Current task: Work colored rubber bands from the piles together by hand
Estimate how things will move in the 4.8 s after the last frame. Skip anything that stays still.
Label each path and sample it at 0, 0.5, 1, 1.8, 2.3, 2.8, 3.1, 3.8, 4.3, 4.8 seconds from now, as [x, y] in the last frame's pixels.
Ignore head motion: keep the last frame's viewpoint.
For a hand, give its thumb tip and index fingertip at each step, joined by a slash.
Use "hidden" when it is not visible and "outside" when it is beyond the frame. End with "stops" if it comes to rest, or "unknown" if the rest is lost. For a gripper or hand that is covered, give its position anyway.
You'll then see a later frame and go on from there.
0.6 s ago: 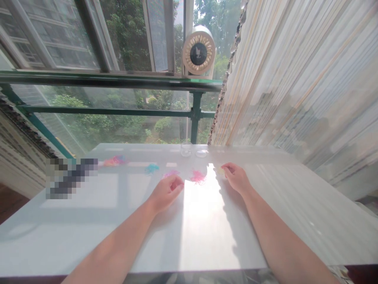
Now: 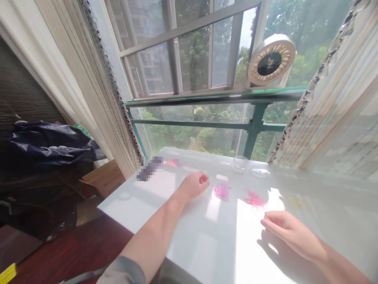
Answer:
small pink rubber band: hidden hidden hidden hidden hidden [215, 174] [247, 194] [247, 201] stops
left hand: [207, 183]/[207, 182] [174, 172]/[169, 167] [174, 169]/[174, 167] [172, 169]/[172, 167] [172, 167]/[174, 167] [214, 172]/[215, 175] [246, 190]/[246, 196] [245, 201]/[242, 208] stops
right hand: [260, 220]/[279, 233] [260, 221]/[277, 233] [259, 223]/[275, 235] [260, 221]/[271, 236] [260, 220]/[270, 235] [252, 219]/[253, 224] [251, 201]/[249, 196] [252, 208]/[248, 203] [253, 207]/[248, 201] [252, 208]/[247, 206]

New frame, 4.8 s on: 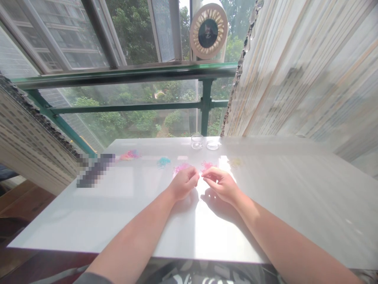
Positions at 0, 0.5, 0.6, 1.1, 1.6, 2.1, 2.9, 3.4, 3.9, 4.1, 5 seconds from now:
small pink rubber band: [200, 175] [201, 175] [201, 175] [202, 175] [203, 174] [203, 175] [203, 175] [204, 174] [204, 173] [204, 174] [214, 169]
right hand: [205, 179]/[202, 178] [205, 180]/[201, 178] [205, 179]/[202, 180] [206, 178]/[202, 178] [207, 177]/[205, 178] [207, 178]/[206, 181] [208, 177]/[208, 178] [208, 177]/[208, 178] [210, 177]/[207, 176] [209, 177]/[207, 177] [219, 170]/[215, 171]

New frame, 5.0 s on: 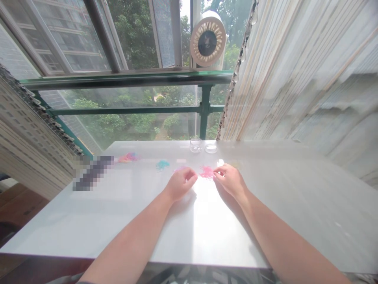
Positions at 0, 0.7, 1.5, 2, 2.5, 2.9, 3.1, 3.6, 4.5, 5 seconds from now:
small pink rubber band: hidden hidden hidden hidden hidden hidden [143, 169] [143, 166] [200, 176] [199, 181]
left hand: [196, 178]/[196, 181] [196, 178]/[196, 181] [151, 167]/[147, 163] [145, 166]/[138, 162] [143, 166]/[137, 163] [145, 170]/[143, 169] [144, 169]/[142, 170] [144, 169]/[144, 166] [197, 179]/[197, 171] [196, 183]/[196, 175]
right hand: [217, 173]/[214, 175] [223, 171]/[216, 169] [202, 192]/[207, 198] [201, 193]/[207, 200] [202, 193]/[207, 200] [201, 193]/[207, 199] [201, 193]/[207, 200] [203, 192]/[206, 199] [203, 182]/[202, 181] [204, 184]/[203, 186]

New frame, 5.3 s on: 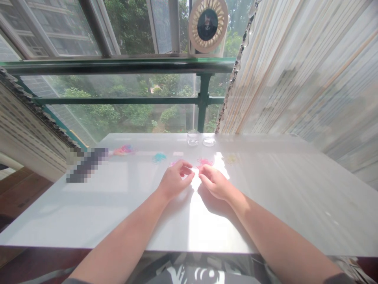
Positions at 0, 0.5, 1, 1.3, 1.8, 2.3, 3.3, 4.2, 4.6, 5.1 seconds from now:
small pink rubber band: [197, 173] [196, 174] [196, 174] [197, 173] [196, 174] [197, 174] [197, 170] [212, 164] [214, 161] hidden
left hand: [193, 175]/[192, 169] [194, 174]/[192, 170] [194, 175]/[193, 171] [194, 175]/[192, 170] [194, 175]/[192, 171] [195, 176]/[193, 172] [191, 171]/[190, 169] [186, 170]/[188, 167] stops
right hand: [202, 176]/[203, 179] [200, 177]/[199, 177] [200, 178]/[200, 182] [201, 177]/[201, 180] [202, 179]/[199, 177] [201, 178]/[201, 181] [206, 172]/[204, 175] [216, 164]/[213, 168] [219, 162]/[214, 163] [229, 162]/[224, 161]

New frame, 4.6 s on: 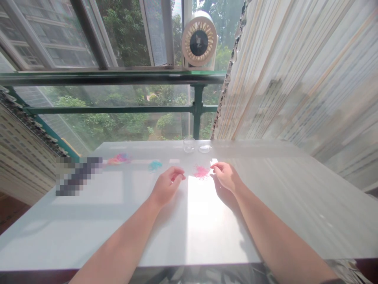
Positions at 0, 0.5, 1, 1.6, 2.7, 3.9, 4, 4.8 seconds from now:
right hand: [216, 169]/[211, 169] [225, 168]/[220, 167] [222, 180]/[220, 181] [210, 172]/[205, 172] [214, 174]/[201, 165] [214, 176]/[203, 172] [213, 176]/[203, 176] [211, 172]/[206, 168]

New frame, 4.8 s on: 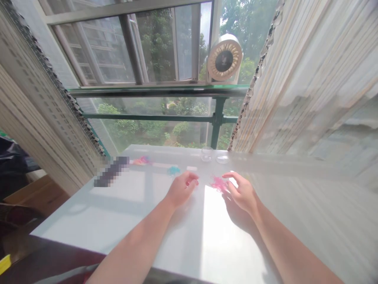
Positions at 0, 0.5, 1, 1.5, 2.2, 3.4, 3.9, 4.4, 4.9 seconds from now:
small thin rubber band: hidden hidden hidden hidden [155, 171] [156, 167] [188, 172] [204, 189] [206, 191]
left hand: [195, 181]/[198, 179] [158, 174]/[153, 171] [160, 171]/[154, 166] [153, 172]/[156, 170] [154, 172]/[156, 171] [155, 168]/[157, 168] [187, 173]/[187, 171] [202, 191]/[204, 189] [202, 192]/[204, 190]
right hand: [230, 183]/[224, 179] [215, 207]/[228, 209] [215, 203]/[229, 204] [215, 201]/[230, 203] [214, 200]/[230, 203] [213, 201]/[229, 203] [205, 211]/[205, 209] [207, 196]/[205, 192] [208, 194]/[210, 196]

